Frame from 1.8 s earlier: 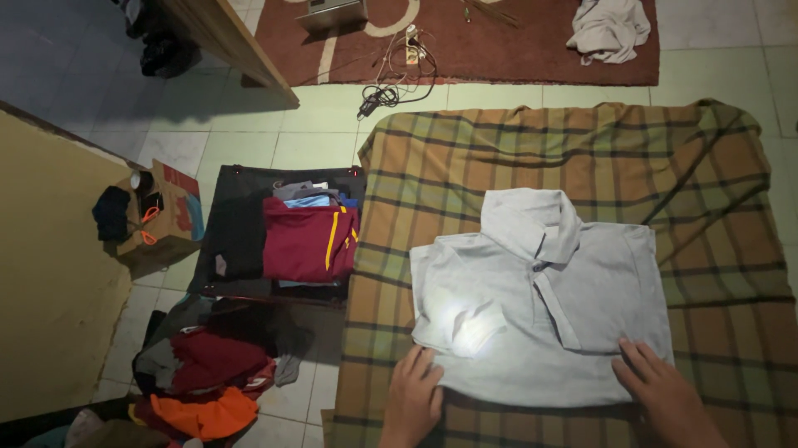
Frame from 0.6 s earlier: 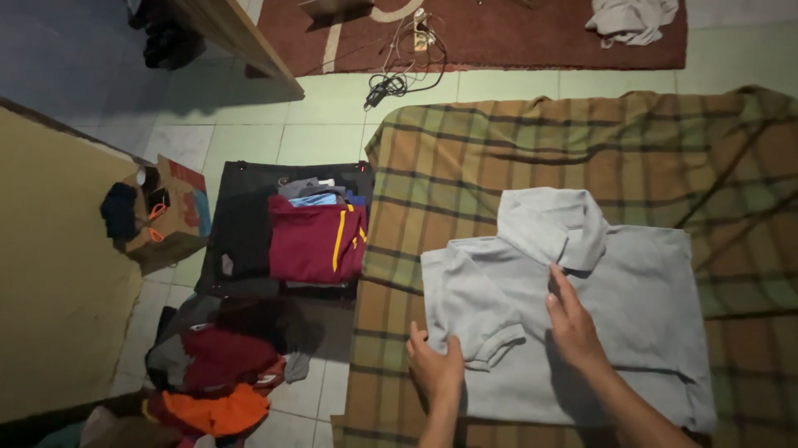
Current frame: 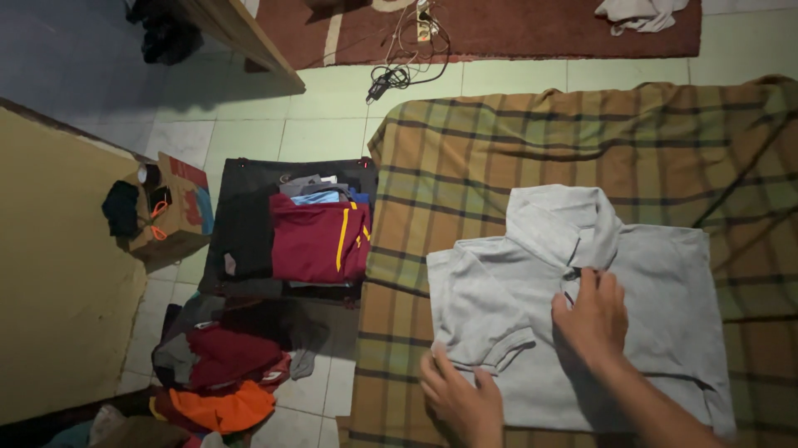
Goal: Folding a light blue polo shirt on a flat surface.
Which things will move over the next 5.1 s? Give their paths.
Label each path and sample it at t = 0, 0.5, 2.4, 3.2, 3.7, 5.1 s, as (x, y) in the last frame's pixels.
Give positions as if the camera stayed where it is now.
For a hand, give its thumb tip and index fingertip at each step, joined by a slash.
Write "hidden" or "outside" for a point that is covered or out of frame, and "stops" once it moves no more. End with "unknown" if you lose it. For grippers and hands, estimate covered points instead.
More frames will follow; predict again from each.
light blue polo shirt: (576, 321) (568, 319) (555, 311) (583, 197) (565, 323) (568, 319)
left hand: (477, 372)/(438, 346) (564, 409)/(530, 410) (535, 402)/(531, 397) (467, 261)/(464, 253) (476, 396)/(478, 389) (478, 355)/(477, 342)
right hand: (560, 296)/(581, 276) (554, 271)/(528, 227) (557, 246)/(562, 235) (674, 236)/(696, 201) (649, 384)/(655, 352) (652, 337)/(649, 331)

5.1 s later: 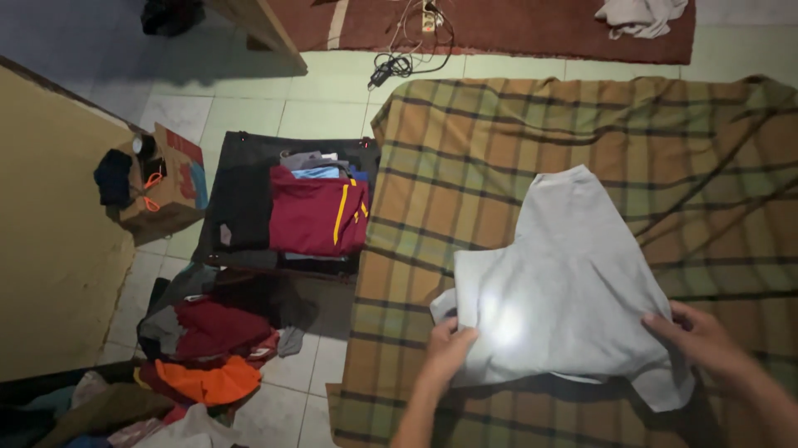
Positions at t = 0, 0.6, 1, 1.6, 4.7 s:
light blue polo shirt: (564, 301) (556, 293) (554, 288) (585, 301) (675, 315)
left hand: (473, 331)/(473, 320) (476, 322)/(474, 314) (470, 324)/(468, 322) (491, 327)/(469, 299) (512, 221)/(518, 215)
right hand: (646, 321)/(644, 318) (632, 326)/(637, 305) (628, 337)/(632, 307) (670, 307)/(661, 308) unknown

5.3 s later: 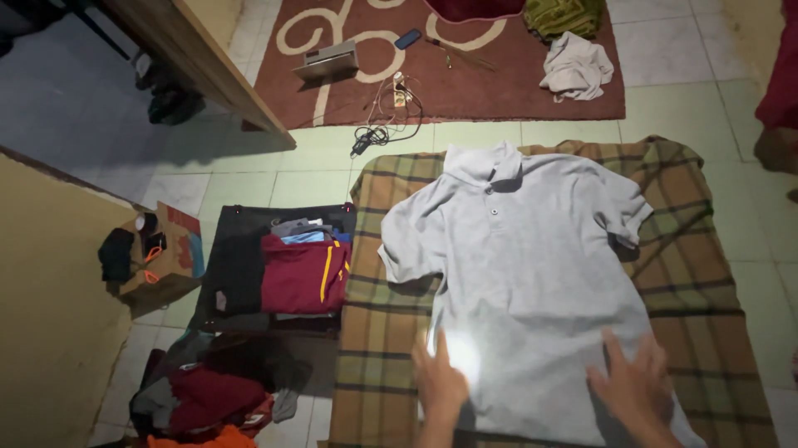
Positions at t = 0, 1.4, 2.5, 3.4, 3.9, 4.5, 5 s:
light blue polo shirt: (530, 284) (528, 281) (528, 320) (530, 323) (530, 292) (527, 283) (531, 285)
left hand: (453, 370)/(443, 328) (443, 395)/(441, 394) outside/(420, 447) outside/(412, 424) (415, 327)/(415, 323) (433, 364)/(420, 353) (414, 368)/(407, 344)
right hand: (587, 368)/(604, 329) (633, 432)/(620, 390) outside/(673, 445) outside (704, 354)/(691, 341) (629, 386)/(653, 351) (653, 391)/(665, 377)

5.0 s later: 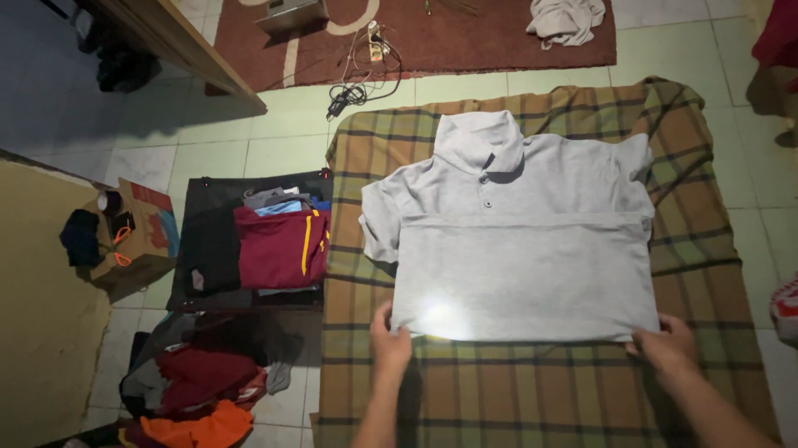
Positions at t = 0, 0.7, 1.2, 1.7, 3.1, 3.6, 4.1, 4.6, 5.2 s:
light blue polo shirt: (517, 239) (524, 305) (527, 314) (523, 316) (524, 309) (523, 310) (518, 293) (519, 265) (513, 272)
left hand: (401, 329)/(394, 306) (408, 384)/(412, 368) (404, 388)/(398, 369) (386, 299)/(367, 295) (433, 398)/(435, 385) (430, 396)/(435, 380) (428, 312)/(427, 307) (418, 257)/(416, 232) (496, 348)/(491, 307)
right hand: (635, 333)/(646, 319) (658, 405)/(660, 383) (659, 421)/(662, 406) (662, 357)/(698, 341) (602, 425)/(578, 379) (620, 421)/(601, 397) (639, 351)/(617, 317) (577, 242)/(578, 205) (510, 273)/(487, 240)

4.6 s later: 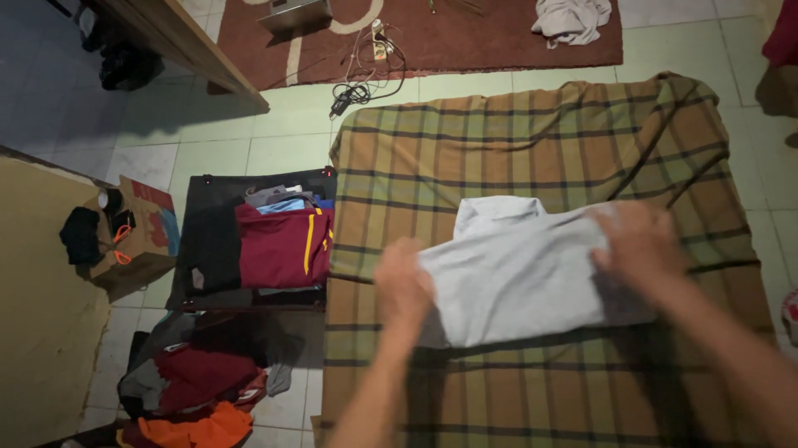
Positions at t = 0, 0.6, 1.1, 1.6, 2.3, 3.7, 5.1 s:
light blue polo shirt: (530, 280) (524, 285) (528, 286) (538, 293) (537, 297) (515, 161) (526, 322)
left hand: (423, 272)/(420, 245) (507, 366)/(501, 323) (528, 350)/(524, 359) (543, 351)/(540, 362) (534, 349)/(534, 344) (453, 216)/(463, 215) (473, 333)/(472, 323)
right hand: (592, 254)/(593, 215) (520, 286)/(496, 251) (525, 285)/(487, 231) (524, 281)/(481, 228) (519, 278)/(463, 228) (587, 180)/(601, 134) (554, 314)/(556, 297)

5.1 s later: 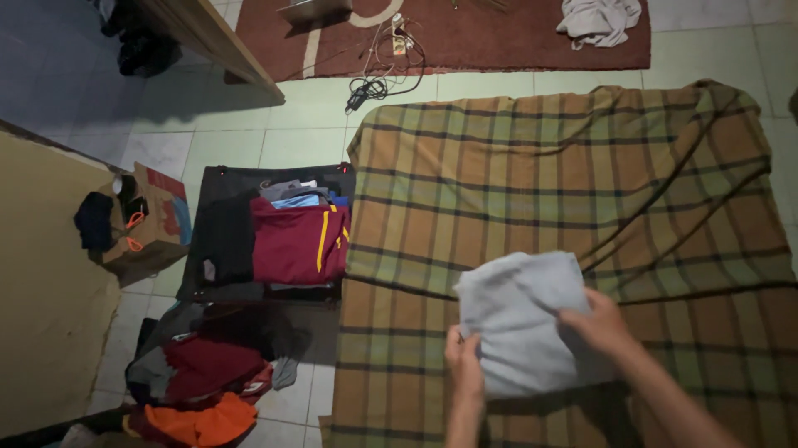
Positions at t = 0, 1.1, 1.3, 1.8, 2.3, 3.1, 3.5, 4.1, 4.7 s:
light blue polo shirt: (530, 324) (546, 319) (530, 313) (538, 319) (551, 330) (545, 326) (529, 323) (527, 318) (525, 314)
left hand: (476, 333)/(476, 323) (485, 304)/(479, 298) (469, 296)/(452, 290) (490, 289)/(465, 274) (514, 318)/(502, 301) (490, 299)/(491, 290) (456, 295)/(442, 288) (506, 313)/(479, 278) (517, 307)/(486, 272)
right hand: (559, 317)/(561, 300) (580, 285)/(588, 269) (566, 252)/(585, 236) (543, 282)/(545, 279) (576, 320)/(572, 301) (578, 315)/(566, 287) (562, 290)/(566, 267) (533, 302)/(538, 266) (536, 311)/(546, 270)

